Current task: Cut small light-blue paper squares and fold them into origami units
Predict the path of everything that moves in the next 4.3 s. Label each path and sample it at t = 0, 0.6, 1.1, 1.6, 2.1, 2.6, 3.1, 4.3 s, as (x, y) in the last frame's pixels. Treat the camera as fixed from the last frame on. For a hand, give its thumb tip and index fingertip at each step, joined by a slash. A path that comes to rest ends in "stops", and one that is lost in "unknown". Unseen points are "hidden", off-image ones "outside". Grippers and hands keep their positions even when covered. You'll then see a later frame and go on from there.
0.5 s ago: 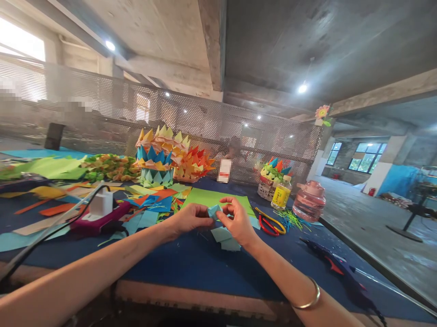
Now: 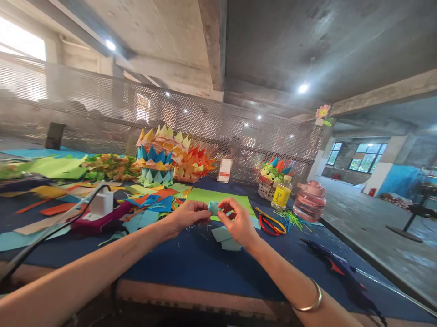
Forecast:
left hand: (216, 213)/(208, 219) (217, 209)/(212, 217) (216, 214)/(212, 221) (214, 216)/(211, 220) (212, 215)/(211, 220) (214, 209)/(211, 217) (217, 213)/(210, 221) (214, 207)/(215, 207)
right hand: (220, 211)/(219, 209) (217, 213)/(217, 211) (216, 214)/(215, 213) (216, 215)/(212, 215) (218, 215)/(211, 215) (221, 215)/(213, 212) (213, 216)/(218, 201) (215, 210)/(217, 213)

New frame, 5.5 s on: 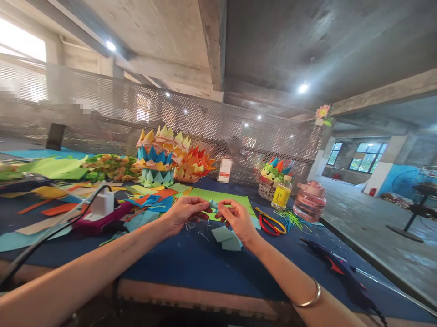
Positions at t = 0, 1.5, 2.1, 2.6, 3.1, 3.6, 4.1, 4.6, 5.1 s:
light-blue folded paper unit: (214, 205) (215, 210) (215, 210) (214, 211) stops
left hand: (211, 203)/(209, 207) (215, 211)/(211, 209) (214, 212)/(213, 213) (214, 213)/(210, 217) (215, 214)/(214, 214) (216, 211)/(210, 211) (215, 215)/(213, 211) (212, 216)/(210, 213) (214, 217)/(211, 215)
right hand: (220, 205)/(219, 207) (217, 212)/(223, 217) (217, 211)/(222, 205) (215, 215)/(215, 212) (215, 215)/(217, 214) (216, 213)/(217, 212) (217, 214)/(216, 213) (216, 217)/(213, 217) (219, 218)/(213, 219)

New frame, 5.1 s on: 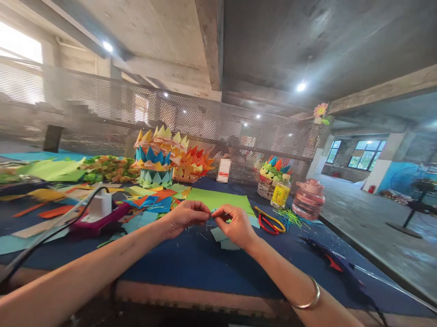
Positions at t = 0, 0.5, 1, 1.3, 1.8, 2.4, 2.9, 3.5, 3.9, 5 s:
light-blue folded paper unit: (212, 213) (212, 213) (212, 213) (212, 212) (211, 216) (211, 222) (233, 203) (223, 207) (226, 213) hidden
light-blue paper square: (218, 234) (218, 234) (218, 234) (218, 234) (218, 234) (218, 234) (218, 234) (218, 234) (218, 234) (220, 215)
left hand: (212, 217)/(209, 214) (211, 216)/(209, 213) (214, 218)/(214, 210) (216, 216)/(208, 220) (213, 219)/(208, 222) (210, 226)/(207, 226) (217, 206)/(215, 207) (213, 203)/(208, 202) (212, 204)/(209, 203) (214, 202)/(213, 205)
right hand: (217, 218)/(212, 219) (210, 216)/(213, 219) (212, 216)/(214, 220) (212, 215)/(213, 217) (214, 219)/(212, 221) (216, 224)/(213, 227) (235, 203)/(230, 202) (222, 206)/(221, 207) (233, 213)/(232, 213) (225, 211)/(225, 214)

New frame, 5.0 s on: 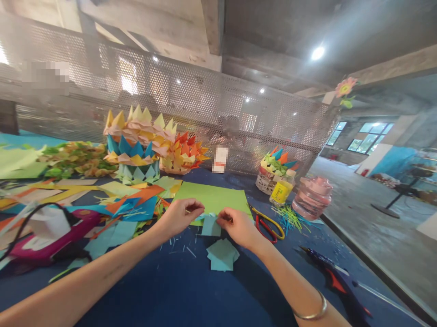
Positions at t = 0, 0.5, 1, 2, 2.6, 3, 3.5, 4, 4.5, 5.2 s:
light-blue paper square: (212, 225) (206, 212) (210, 213) (205, 215) (208, 216) stops
left hand: (204, 210)/(204, 212) (206, 213)/(201, 216) (212, 221)/(209, 219) (210, 216)/(204, 225) (209, 216)/(203, 226) (209, 221)/(204, 228) (206, 222)/(200, 228) (206, 221)/(194, 227) (203, 203)/(203, 214) (204, 210)/(206, 216)
right hand: (218, 220)/(218, 223) (216, 218)/(213, 208) (215, 212)/(220, 218) (212, 213)/(213, 222) (207, 220)/(215, 229) (209, 219)/(217, 229) (208, 220)/(216, 229) (209, 219)/(219, 227) (216, 212)/(215, 219) (219, 212)/(216, 214)

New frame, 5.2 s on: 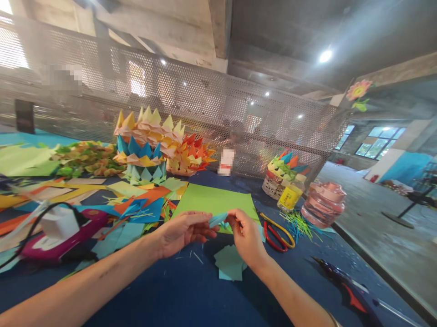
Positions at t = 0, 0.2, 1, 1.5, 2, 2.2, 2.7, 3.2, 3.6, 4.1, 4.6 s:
light-blue paper square: (218, 220) (219, 224) (217, 226) (214, 229) (212, 218) (213, 218) (214, 218) stops
left hand: (213, 215)/(215, 222) (217, 219)/(216, 224) (219, 222)/(218, 219) (218, 232)/(222, 221) (215, 224)/(215, 217) (215, 226)/(216, 217) (214, 232)/(219, 216) (216, 233)/(219, 219) (216, 232)/(220, 221) (218, 227)/(219, 230) (214, 228)/(211, 232)
right hand: (228, 217)/(225, 220) (228, 217)/(224, 221) (227, 218)/(224, 223) (225, 220)/(221, 226) (219, 231)/(214, 227) (219, 228)/(216, 226) (218, 227)/(218, 228) (219, 226)/(220, 229) (217, 227)/(225, 211) (221, 223)/(229, 209) (218, 225)/(223, 211)

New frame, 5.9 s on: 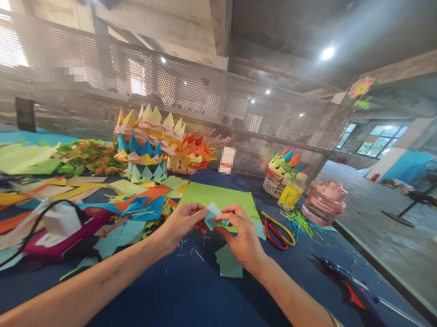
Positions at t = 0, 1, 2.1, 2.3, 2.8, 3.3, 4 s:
left hand: (214, 209)/(209, 217) (217, 225)/(212, 221) (219, 220)/(211, 227) (220, 224)/(212, 227) (218, 225)/(212, 221) (218, 226)/(215, 217) (219, 221)/(217, 226)
right hand: (219, 227)/(216, 221) (217, 225)/(220, 228) (221, 222)/(223, 228) (221, 223)/(223, 228) (221, 223)/(231, 211) (218, 224)/(224, 213) (219, 223)/(226, 212)

